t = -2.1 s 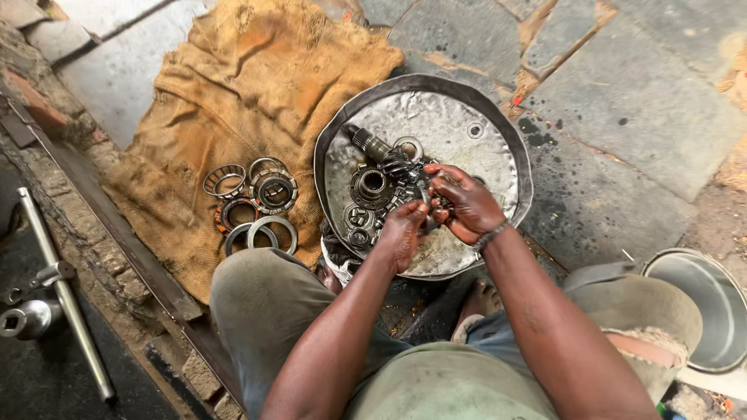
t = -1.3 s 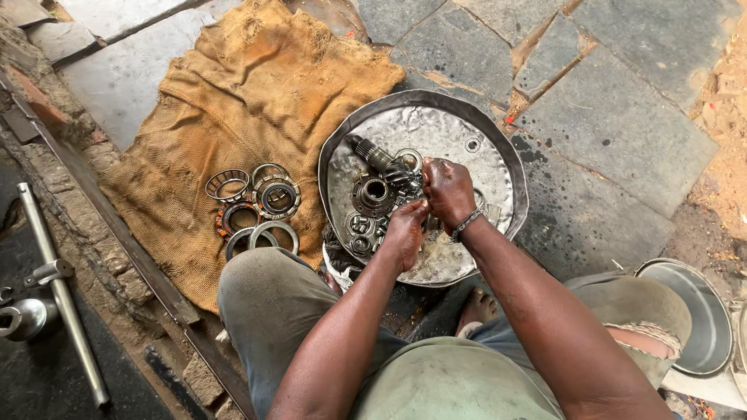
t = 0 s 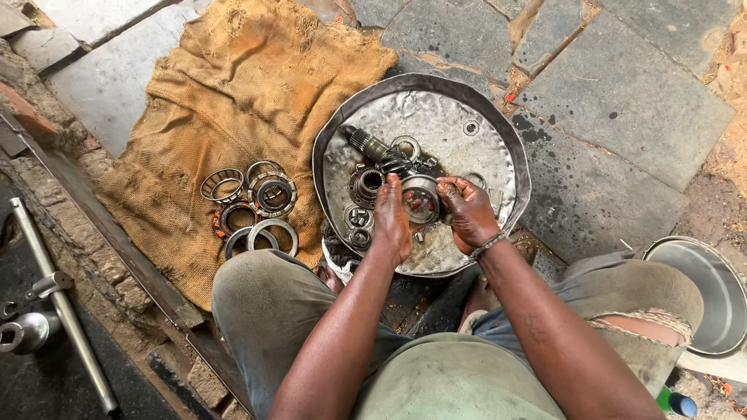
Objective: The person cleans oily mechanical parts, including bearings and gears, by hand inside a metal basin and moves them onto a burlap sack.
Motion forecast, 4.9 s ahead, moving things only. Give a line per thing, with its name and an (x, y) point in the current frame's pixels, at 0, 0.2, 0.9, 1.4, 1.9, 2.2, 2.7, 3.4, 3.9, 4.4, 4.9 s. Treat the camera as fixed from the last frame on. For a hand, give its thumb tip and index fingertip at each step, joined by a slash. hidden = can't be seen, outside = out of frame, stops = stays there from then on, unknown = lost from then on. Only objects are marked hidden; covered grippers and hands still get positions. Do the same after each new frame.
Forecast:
steel bearing race ring: (420, 201) (419, 195) (401, 197) (423, 200) (430, 213) (426, 195) (434, 191) (440, 186) (426, 186) (420, 213) (390, 211)
small oily brown rag: hidden hidden hidden (459, 172) (454, 208) hidden hidden hidden (452, 209) (456, 233) (445, 255)
left hand: (397, 179)/(393, 180) (431, 192)/(403, 186) (378, 182)/(407, 186) (412, 178)/(424, 187) (444, 207)/(440, 198) (426, 193)/(424, 180) (424, 186)/(422, 184) (434, 191)/(424, 184) (416, 182)/(422, 188) (415, 208)/(410, 203) (372, 189)/(384, 200)
right hand: (438, 187)/(436, 183) (433, 189)/(432, 185) (420, 218)/(412, 199) (450, 191)/(451, 162) (431, 215)/(442, 214) (433, 213)/(440, 218) (441, 203)/(441, 216) (444, 199)/(442, 210) (438, 215)/(438, 197) (445, 217)/(433, 214) (455, 239)/(455, 233)

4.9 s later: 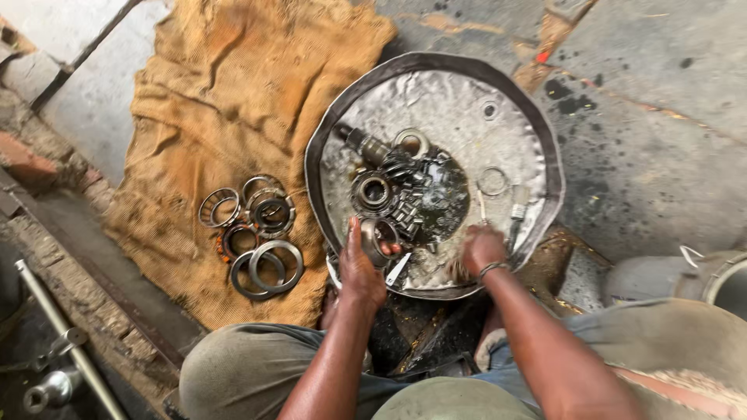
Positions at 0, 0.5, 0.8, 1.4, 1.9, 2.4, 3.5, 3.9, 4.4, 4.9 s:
steel bearing race ring: (381, 241) (375, 242) (372, 239) (393, 230) (401, 229) (394, 228) (394, 231) (391, 229) (393, 227) (386, 256)
small oily brown rag: (459, 268) (440, 262) stops
white toothbrush: (481, 208) (456, 210) (432, 228) (409, 282) (403, 271) (390, 302) (391, 273) (391, 273) (412, 270) (372, 299)
left hand: (355, 221)/(373, 228) (358, 230)/(378, 235) (355, 231)/(379, 232) (375, 216)/(395, 213) (386, 228)/(389, 210) (379, 218)/(393, 222) (374, 218)/(392, 224) (369, 214)/(390, 224) (362, 218)/(370, 217) (360, 229)/(373, 225)
right hand: (471, 240)/(471, 232) (459, 230)/(463, 248) (444, 252)/(445, 235) (441, 278)/(433, 253) (438, 273)/(436, 273) (426, 288)/(415, 259) (432, 282)/(421, 250) (427, 270)/(421, 247) (436, 271)/(430, 241) (434, 289)/(409, 262)

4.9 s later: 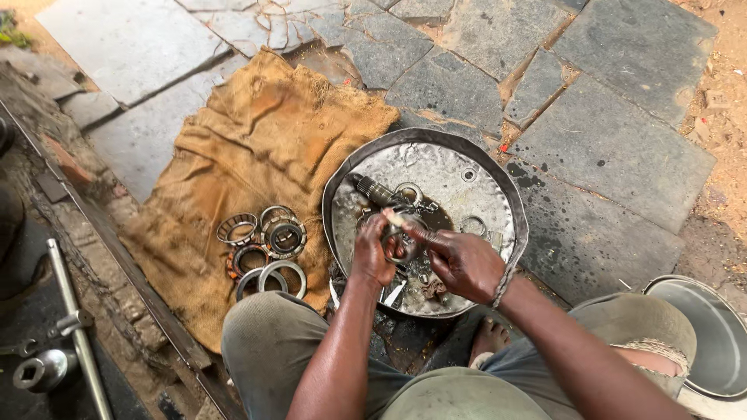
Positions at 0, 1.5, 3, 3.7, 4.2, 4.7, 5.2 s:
steel bearing race ring: (399, 238) (374, 217) (392, 220) (396, 232) (407, 232) (403, 225) (401, 230)
white toothbrush: (403, 223) (397, 250) (396, 242) (410, 230) (427, 232) (422, 219) (416, 222)
left hand: (385, 213)/(392, 217) (342, 213)/(361, 218) (373, 211)/(383, 219) (382, 220)/(394, 217) (395, 245)/(394, 219) (392, 214)/(401, 229) (393, 218)/(400, 229)
right hand: (434, 256)/(417, 236) (418, 275)/(408, 257) (420, 262)/(409, 251) (431, 259)/(424, 247) (437, 260)/(434, 255) (433, 245)/(429, 228) (426, 250)/(426, 230)

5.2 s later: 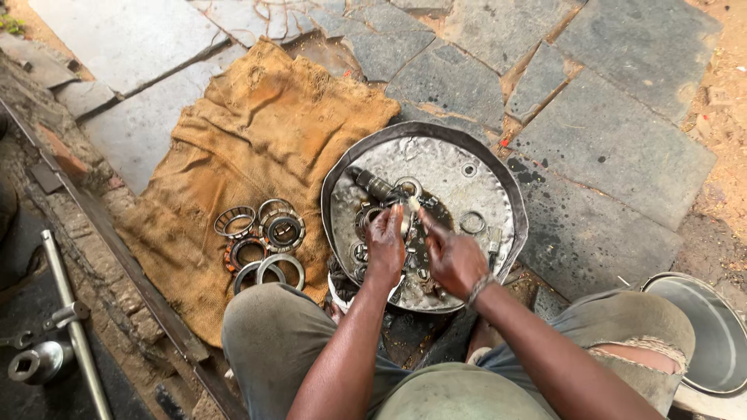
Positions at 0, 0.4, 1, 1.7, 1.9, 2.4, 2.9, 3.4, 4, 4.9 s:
steel bearing race ring: (404, 219) (402, 216) (400, 219) (405, 217) (411, 220) (412, 224) (396, 218) (396, 223) (395, 219) (381, 224)
white toothbrush: (419, 211) (408, 230) (415, 210) (422, 209) (430, 216) (432, 241) (430, 223) (420, 248) (427, 227) (448, 264)
left hand: (396, 207)/(403, 218) (393, 204)/(402, 215) (392, 206)/(386, 209) (397, 207)/(407, 210) (405, 207)/(414, 214) (403, 209)/(408, 223) (385, 203)/(394, 205) (376, 207)/(393, 209) (360, 204)/(381, 213) (358, 208)/(375, 214)
right hand: (429, 240)/(429, 220) (426, 258)/(417, 239) (432, 243)/(431, 236) (437, 239)/(430, 215) (434, 239)/(432, 229) (435, 254)/(428, 234) (438, 244)/(431, 219) (438, 280)/(420, 248) (436, 261)/(434, 230) (463, 285)/(452, 263)

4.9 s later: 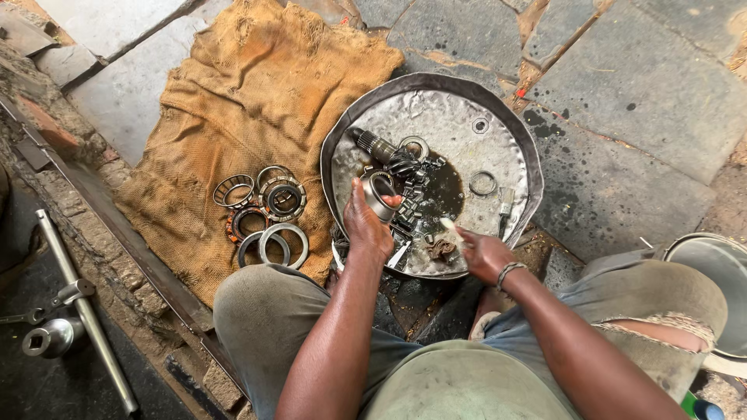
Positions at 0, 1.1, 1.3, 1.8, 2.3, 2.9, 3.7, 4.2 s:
steel bearing race ring: (379, 195) (378, 220) (380, 217) (384, 224) (390, 226) (405, 218) (416, 210) (411, 220)
small oily brown rag: (442, 250) (428, 229) (429, 221) (427, 228) (441, 226) (389, 190) (422, 200) (408, 208)
white toothbrush: (454, 229) (471, 208) stops
left hand: (354, 179)/(373, 184) (374, 213)/(378, 222) (374, 211)/(383, 218) (376, 219)/(387, 226) (378, 219)/(393, 226) (383, 201)/(409, 214) (382, 188)/(415, 202) (389, 195)/(422, 210)
right hand: (470, 254)/(458, 231) (433, 247)/(433, 241) (435, 230)/(435, 226) (435, 241)/(426, 237) (439, 236)/(438, 230) (399, 185)/(394, 193) (439, 205)/(441, 192) (430, 217)/(429, 205)

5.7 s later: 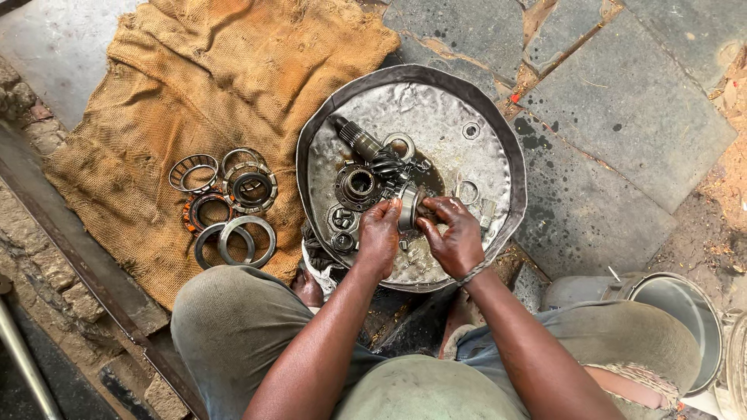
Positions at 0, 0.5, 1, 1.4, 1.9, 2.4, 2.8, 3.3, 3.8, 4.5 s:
steel bearing race ring: (409, 208) (421, 214) (396, 210) (402, 223) (411, 220) (330, 167) (283, 145) stops
small oily brown rag: (427, 210) (435, 230) (413, 229) (415, 226) (421, 223) (423, 233) (424, 240) (426, 247) hidden hidden
left hand: (396, 200)/(406, 204) (406, 211)/(412, 211) (388, 211)/(393, 214) (394, 216)/(403, 229) (397, 254)/(386, 243) (393, 264)/(385, 248) (400, 267)/(387, 253) (378, 263)/(369, 258) (381, 262)/(370, 250) (387, 261)/(376, 252)
right hand: (425, 221)/(427, 204) (440, 214)/(432, 228) (409, 233)/(407, 220) (397, 238)/(405, 227) (407, 232)/(420, 224) (325, 173)/(332, 177) (369, 184)/(369, 180) (427, 249)/(426, 244) (386, 255)/(387, 246) (429, 186)/(409, 167)

